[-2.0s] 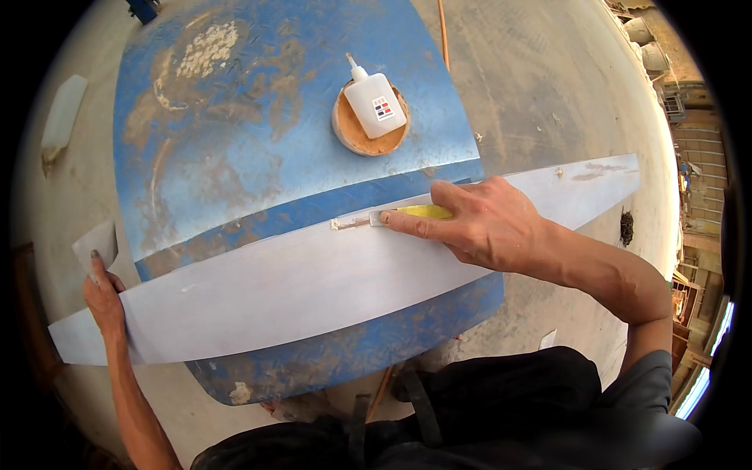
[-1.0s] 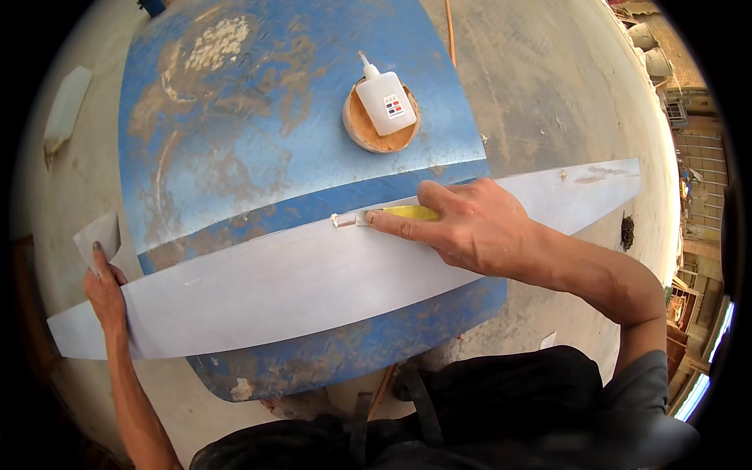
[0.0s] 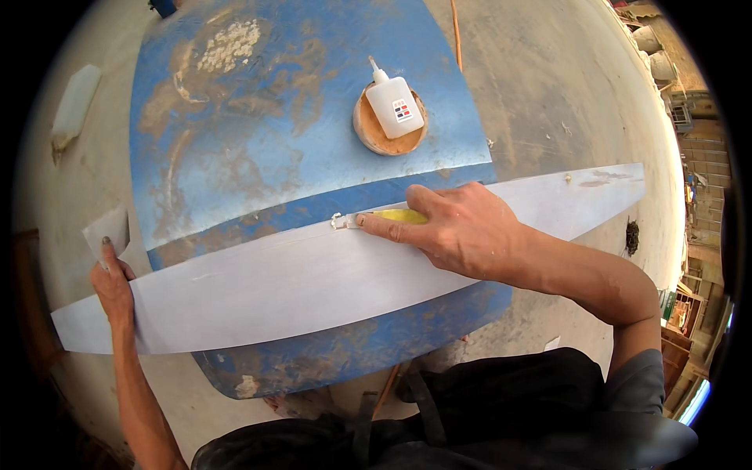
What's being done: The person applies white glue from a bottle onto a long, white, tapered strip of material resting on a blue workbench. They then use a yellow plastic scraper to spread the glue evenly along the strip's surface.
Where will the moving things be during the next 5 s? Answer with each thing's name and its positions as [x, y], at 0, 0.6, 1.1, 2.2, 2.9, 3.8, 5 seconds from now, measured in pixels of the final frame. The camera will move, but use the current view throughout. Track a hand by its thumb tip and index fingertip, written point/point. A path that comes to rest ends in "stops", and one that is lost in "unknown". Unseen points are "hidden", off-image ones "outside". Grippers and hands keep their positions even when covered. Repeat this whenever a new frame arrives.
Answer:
yellow-handled scraper knife: [398, 217] [400, 217] [396, 228] [378, 225] [358, 229] [369, 225] [320, 235]
right hand: [424, 227]/[373, 221] [422, 231]/[371, 222] [420, 240]/[369, 229] [406, 240]/[354, 230] [393, 241]/[339, 233] [385, 241]/[332, 234] [347, 247]/[294, 239]

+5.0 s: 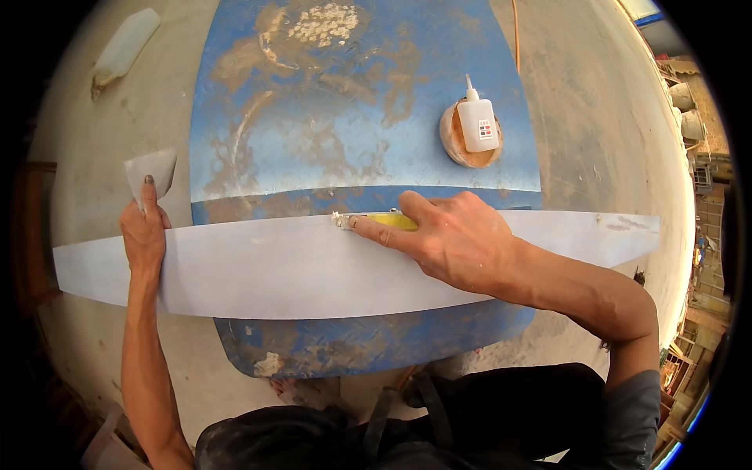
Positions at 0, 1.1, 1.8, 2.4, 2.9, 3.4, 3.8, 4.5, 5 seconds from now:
yellow-handled scraper knife: [394, 221] [378, 222] [344, 220] [368, 234] [352, 233] [363, 238] [358, 238] [325, 234] [323, 236]
right hand: [417, 237]/[367, 219] [396, 237]/[343, 220] [368, 238]/[315, 220] [391, 251]/[339, 233] [381, 254]/[328, 233] [386, 254]/[329, 234] [380, 256]/[325, 237] [354, 252]/[299, 234] [348, 252]/[292, 232]

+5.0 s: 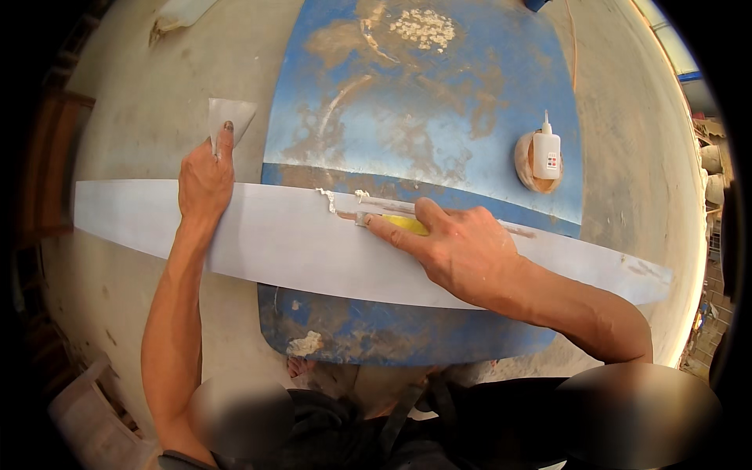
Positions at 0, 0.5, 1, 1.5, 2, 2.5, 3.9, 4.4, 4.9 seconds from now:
yellow-handled scraper knife: [405, 224] [379, 216] [392, 215] [507, 353] [491, 355] [481, 356] stops
sandpaper piece, gray with blue backing: [230, 121] [234, 118] [233, 121] [171, 126] [316, 259] [302, 249] [379, 246] [328, 229] [412, 232]
left hand: [231, 125]/[220, 167] [232, 123]/[226, 161] [236, 123]/[229, 162] [184, 133]/[188, 121] [298, 304]/[347, 256] [297, 286]/[342, 241] [355, 276]/[393, 235] [339, 266]/[373, 225] [383, 268]/[421, 230]
right hand: [424, 245]/[376, 215] [405, 240]/[355, 213] [421, 239]/[377, 211] [505, 340]/[499, 324] [496, 350]/[474, 330] [487, 339]/[469, 319] [483, 338]/[469, 314] stops

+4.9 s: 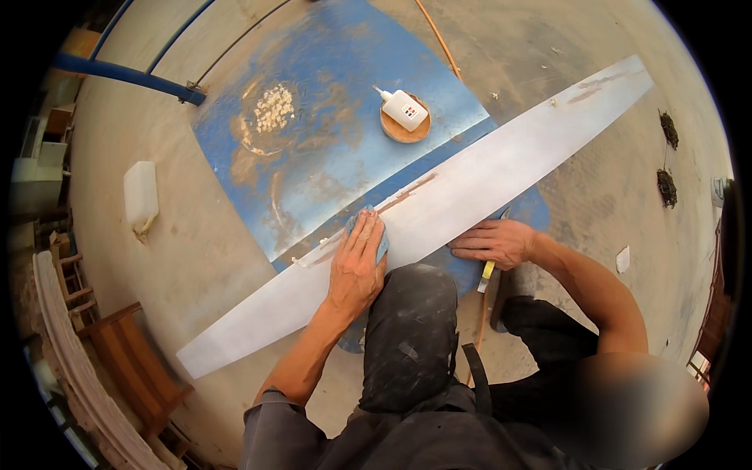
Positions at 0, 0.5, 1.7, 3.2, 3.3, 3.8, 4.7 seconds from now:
yellow-handled scraper knife: [489, 269] [489, 269] [490, 268] [495, 267] [498, 264] [492, 270] [455, 267]
sandpaper piece, gray with blue backing: [368, 235] [359, 247] [414, 204] [197, 328] [213, 293] [210, 287] [236, 274]
left hand: [370, 266]/[369, 231] [375, 262]/[378, 226] [426, 218]/[436, 188] [204, 327]/[202, 325] [211, 295]/[220, 299] [214, 287]/[230, 309] [241, 275]/[254, 300]
right hand: [488, 255]/[457, 249] [487, 257]/[457, 251] [480, 260]/[456, 252] [502, 249]/[469, 245] [504, 250]/[473, 243] [495, 251]/[468, 247] [474, 258]/[449, 253]

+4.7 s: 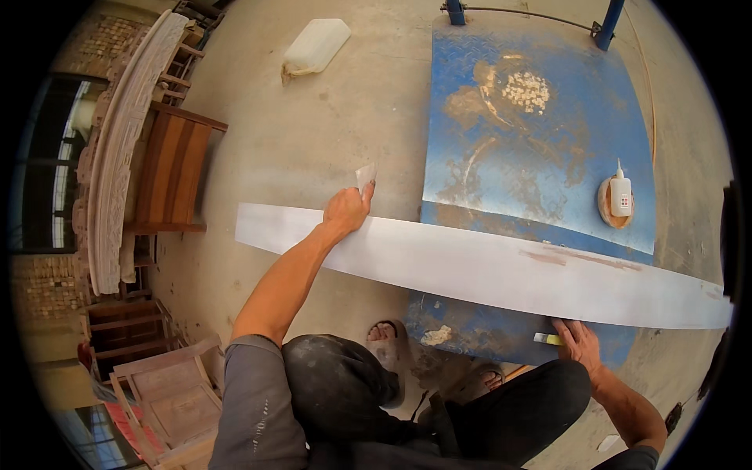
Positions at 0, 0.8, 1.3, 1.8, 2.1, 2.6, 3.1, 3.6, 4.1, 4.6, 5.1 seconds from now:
sandpaper piece, gray with blue backing: [367, 179] [292, 183] [279, 181] stops
left hand: [372, 184]/[359, 213] [294, 190]/[297, 202] [283, 186]/[286, 203] stops
right hand: [563, 344]/[555, 325] [540, 300]/[552, 259] [476, 297]/[501, 257] [509, 291]/[513, 266] [626, 209]/[624, 206] [619, 205]/[613, 205] [618, 207]/[616, 205] [523, 273]/[520, 258] [494, 287]/[521, 253] [482, 287]/[506, 248] [469, 285]/[490, 245]

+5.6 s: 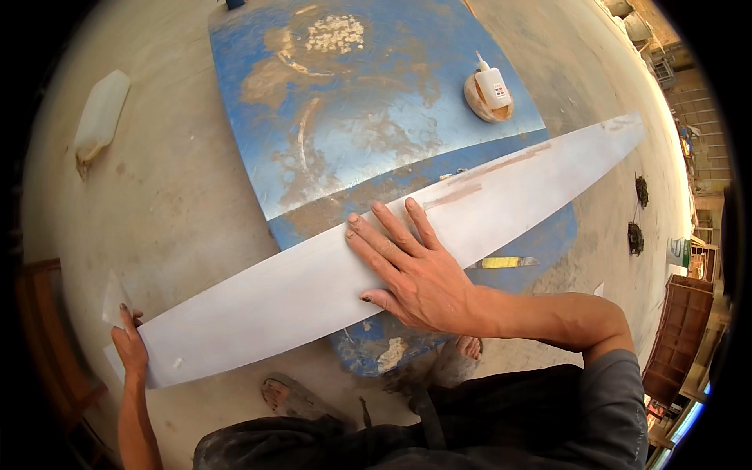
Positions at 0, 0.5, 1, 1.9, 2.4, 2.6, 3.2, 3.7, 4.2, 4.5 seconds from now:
right hand: [364, 296]/[355, 236] [347, 313]/[334, 252] [327, 322]/[304, 258] [306, 347]/[289, 284] [261, 370]/[239, 305] [230, 378]/[206, 319] [214, 381]/[192, 329] [218, 382]/[200, 329] [181, 372]/[160, 326] [265, 359]/[242, 289]

